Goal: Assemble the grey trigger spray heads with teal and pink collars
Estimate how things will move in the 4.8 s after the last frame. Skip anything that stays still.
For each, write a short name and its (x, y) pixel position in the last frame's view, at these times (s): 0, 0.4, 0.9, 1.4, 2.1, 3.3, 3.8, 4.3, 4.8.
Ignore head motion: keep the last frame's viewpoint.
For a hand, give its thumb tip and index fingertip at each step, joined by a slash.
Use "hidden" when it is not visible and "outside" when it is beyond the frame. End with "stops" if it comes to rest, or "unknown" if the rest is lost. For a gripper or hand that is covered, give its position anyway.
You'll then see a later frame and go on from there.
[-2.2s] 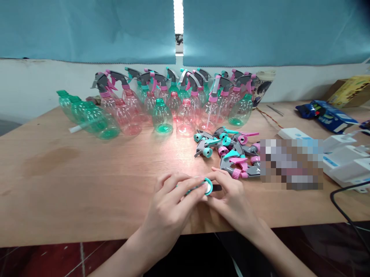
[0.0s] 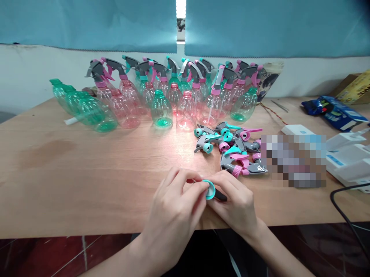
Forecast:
grey spray head with teal collar: (210, 190) (208, 192) (209, 193) (177, 184) (128, 156) stops
grey spray head with pink collar: (232, 163) (232, 163) (232, 163) (232, 163) (231, 167) (212, 182) (199, 182) (195, 179) (195, 177)
left hand: (204, 189)/(211, 191) (200, 189)/(203, 193) (203, 190)/(200, 192) (175, 192)/(177, 171) (132, 169)/(124, 160) (217, 188)/(215, 177) (202, 194)/(208, 179) (198, 190)/(205, 177) (197, 188)/(206, 176)
right hand: (205, 188)/(202, 187) (201, 191)/(197, 186) (202, 191)/(198, 185) (181, 197)/(175, 174) (241, 173)/(242, 166) (232, 179)/(229, 173) (207, 189)/(201, 169) (198, 189)/(196, 159) (200, 191)/(201, 157)

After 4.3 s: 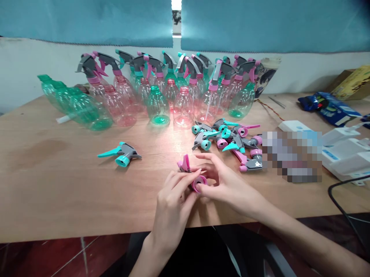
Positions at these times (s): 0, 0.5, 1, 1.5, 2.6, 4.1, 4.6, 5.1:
grey spray head with pink collar: (193, 176) (192, 174) (191, 173) (191, 175) (183, 168) (178, 177) stops
left hand: (196, 188)/(203, 174) (195, 186)/(204, 174) (195, 185)/(202, 173) (195, 185)/(200, 178) (191, 177)/(194, 168) (193, 187)/(189, 176) stops
right hand: (196, 187)/(193, 157) (198, 189)/(198, 155) (199, 187)/(198, 156) (199, 187)/(191, 156) (194, 170)/(197, 159) (180, 184)/(176, 176) (181, 171)/(176, 163) (189, 174)/(181, 159)

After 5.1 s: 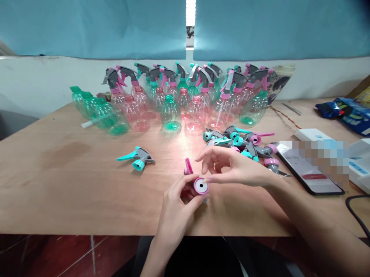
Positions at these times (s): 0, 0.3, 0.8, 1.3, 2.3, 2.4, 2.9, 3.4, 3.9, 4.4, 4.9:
grey spray head with pink collar: (196, 181) (195, 181) (194, 179) (193, 178) (174, 185) (155, 176) (162, 143) (145, 147) stops
grey spray head with teal collar: (214, 142) (214, 142) (214, 142) (214, 142) (214, 142) (214, 142) (214, 142) (214, 142) (213, 150) (209, 187) (207, 191)
left hand: (206, 194)/(203, 180) (205, 195)/(203, 180) (203, 193)/(205, 179) (200, 192)/(205, 180) (186, 189)/(187, 174) (173, 177)/(169, 158) (162, 149)/(164, 152) (180, 147)/(185, 143) (213, 157)/(219, 154) (212, 198)/(220, 189) (213, 205)/(215, 193)
right hand: (205, 180)/(197, 165) (207, 189)/(193, 172) (210, 184)/(192, 170) (205, 185)/(186, 165) (206, 190)/(194, 166) (213, 191)/(202, 170) (231, 208)/(220, 196) (246, 201)/(236, 191) (249, 188)/(240, 178) (228, 187)/(223, 175) (214, 195)/(211, 166)

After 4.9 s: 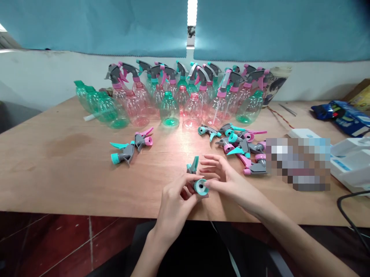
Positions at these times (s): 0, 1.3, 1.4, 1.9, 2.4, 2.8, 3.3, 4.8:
grey spray head with teal collar: (197, 180) (188, 176) (188, 175) (188, 174) (186, 175) (186, 174) (187, 175) (184, 173)
left hand: (203, 193)/(204, 182) (193, 187)/(199, 182) (192, 186)/(197, 180) (192, 186)/(197, 179) (192, 185)/(195, 178) (191, 186)/(194, 179) (192, 187)/(195, 180) (192, 185)/(193, 178)
right hand: (203, 183)/(203, 159) (197, 182)/(196, 161) (197, 181)/(195, 162) (198, 180)/(196, 157) (195, 176)/(199, 149) (193, 174)/(200, 144) (193, 177)/(199, 151) (190, 179)/(197, 159)

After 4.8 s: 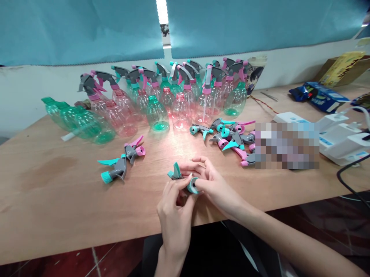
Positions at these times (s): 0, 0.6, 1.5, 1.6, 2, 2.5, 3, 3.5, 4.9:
small white gasket: hidden (196, 184) (196, 181) (196, 180) (196, 179) (208, 163) (196, 184) (196, 184) hidden
left hand: (195, 190)/(194, 182) (194, 190)/(194, 173) (195, 191)/(200, 175) (195, 190)/(200, 176) (192, 189)/(196, 177) (192, 188)/(192, 177) (198, 192)/(198, 178) (197, 191)/(197, 178) (193, 192)/(199, 181)
right hand: (192, 186)/(195, 162) (192, 188)/(192, 154) (200, 190)/(186, 160) (199, 188)/(187, 160) (201, 189)/(188, 170) (213, 162)/(233, 146) (198, 180)/(202, 164) (205, 181)/(192, 162) (203, 188)/(193, 178)

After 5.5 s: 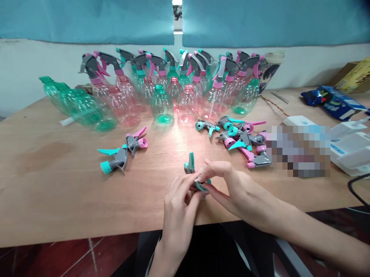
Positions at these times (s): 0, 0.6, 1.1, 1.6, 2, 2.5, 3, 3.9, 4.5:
grey spray head with teal collar: (197, 178) (142, 160) (143, 164) (140, 156) stops
grey spray head with teal collar: (207, 127) (207, 127) (207, 127) (206, 126) (203, 128) (216, 167) (200, 176) (196, 175) (198, 165)
left hand: (199, 190)/(205, 174) (149, 171)/(151, 157) (142, 157)/(160, 153) (203, 131)/(196, 123) (200, 130)/(199, 124) (213, 163)/(223, 154) (205, 174)/(208, 163) (208, 175)/(208, 167) (199, 162)/(205, 155)
right hand: (208, 187)/(201, 176) (222, 186)/(233, 172) (252, 185)/(259, 176) (273, 184)/(278, 177) (265, 177)/(268, 169) (244, 169)/(246, 159) (210, 168)/(211, 147) (208, 172)/(198, 153) (202, 158)/(198, 150)

